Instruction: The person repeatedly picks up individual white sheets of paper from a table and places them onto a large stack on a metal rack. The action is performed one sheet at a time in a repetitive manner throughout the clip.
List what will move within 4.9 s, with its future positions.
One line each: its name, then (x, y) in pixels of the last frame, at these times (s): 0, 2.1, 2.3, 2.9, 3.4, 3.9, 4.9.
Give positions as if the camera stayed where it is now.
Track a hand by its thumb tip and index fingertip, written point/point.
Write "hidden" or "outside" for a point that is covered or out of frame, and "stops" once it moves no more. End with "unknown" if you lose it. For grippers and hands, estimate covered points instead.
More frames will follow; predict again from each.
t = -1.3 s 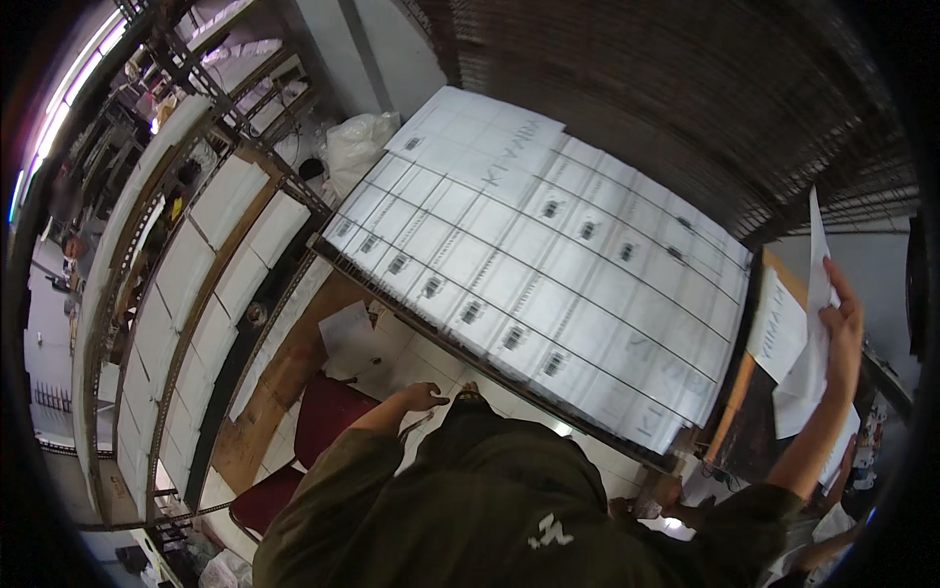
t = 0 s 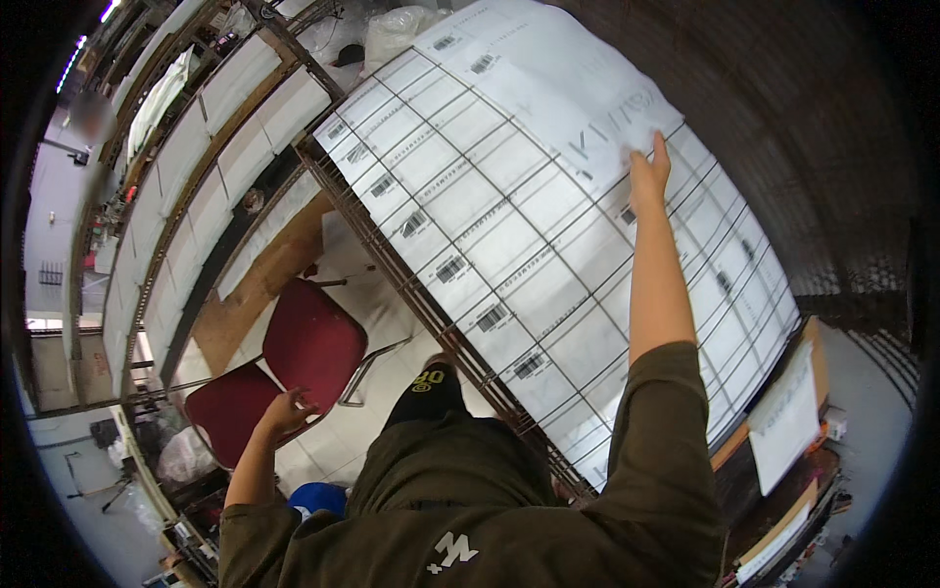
white printed KLAMBY sheet: hidden (775, 543) (775, 543) (744, 495) (774, 431) (570, 41) (610, 116)
left hand: (318, 405)/(307, 389) (451, 367)/(443, 358) (435, 385)/(427, 369) (400, 344)/(395, 325) (369, 302)/(369, 286) (381, 343)/(378, 331) (318, 412)/(310, 390)
right hand: (638, 153)/(657, 134) (711, 522)/(712, 519) (709, 520)/(713, 511) (762, 524)/(773, 531) (816, 401)/(801, 256) (790, 141)/(779, 60) (668, 178)/(701, 161)

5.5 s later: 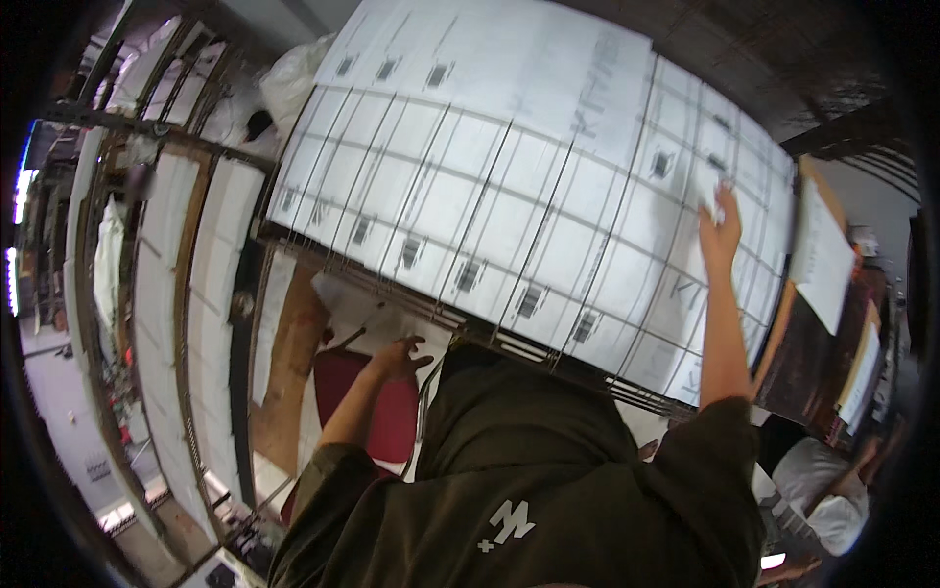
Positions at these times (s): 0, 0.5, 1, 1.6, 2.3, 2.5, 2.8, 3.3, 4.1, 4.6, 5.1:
left hand: (429, 363)/(419, 343) (417, 329)/(413, 320) (450, 329)/(442, 327) (503, 364)/(487, 349) (499, 367)/(481, 366) (444, 379)/(433, 384) (397, 397)/(388, 398) (454, 347)/(435, 349) (514, 403)/(489, 390) (465, 379)/(441, 361) (354, 352)/(342, 331)
right hand: (705, 205)/(721, 184) (740, 363)/(765, 369) (740, 371)/(761, 361) (721, 367)/(749, 350) (743, 337)/(765, 329) (751, 292)/(770, 290) (753, 289)/(775, 281) (759, 335)/(778, 330) (771, 388)/(781, 385) (815, 391)/(821, 390) unknown

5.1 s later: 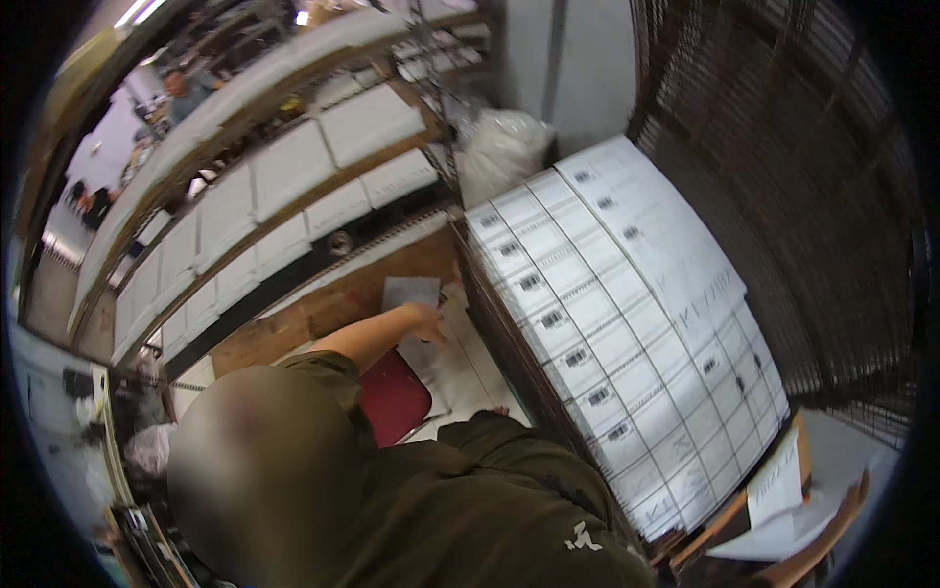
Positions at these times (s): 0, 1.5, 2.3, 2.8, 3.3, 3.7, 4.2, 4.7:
white printed KLAMBY sheet: hidden hidden hidden hidden (760, 541) (737, 525) (708, 541) (716, 569)
left hand: (440, 352)/(432, 332) (387, 514)/(360, 495) (463, 413)/(453, 383) (425, 386)/(420, 366) (442, 381)/(439, 357) (481, 427)/(472, 419) (515, 426)/(502, 415) (498, 408)/(487, 395)

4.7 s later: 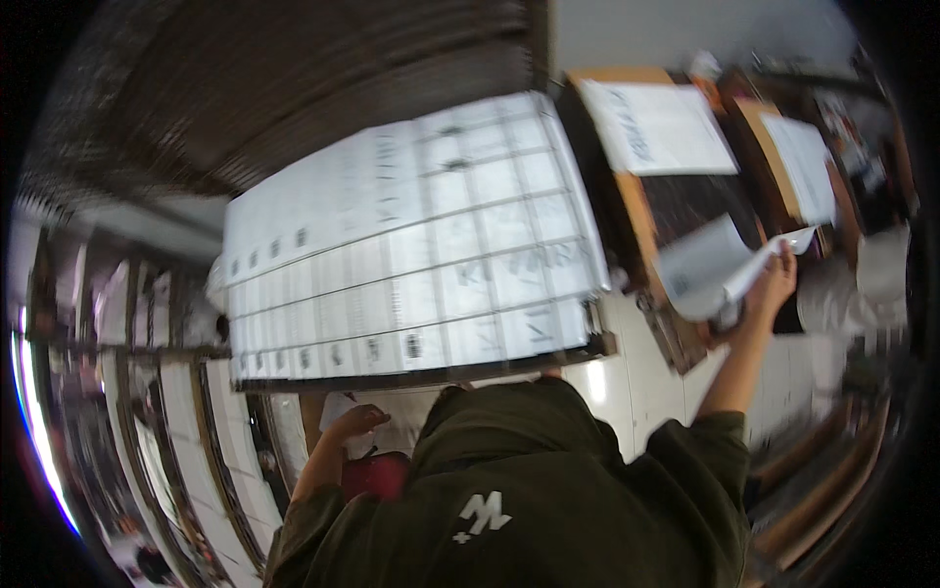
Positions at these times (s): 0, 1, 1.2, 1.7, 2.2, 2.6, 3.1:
white printed KLAMBY sheet: (723, 268) (221, 299) (238, 262) (383, 192) (389, 178) (393, 171) (392, 184)
left hand: (387, 419)/(381, 417) (400, 432)/(399, 434) (394, 437)/(392, 439) (422, 497)/(420, 498) (432, 524)/(429, 528) (399, 507)/(392, 508) (362, 445)/(356, 439)
right hand: (771, 259)/(784, 245) (159, 274)/(155, 217) (248, 139)/(221, 105) (474, 175)/(470, 147) (465, 165)/(456, 139) (462, 161)/(454, 133) (486, 177)/(489, 156)

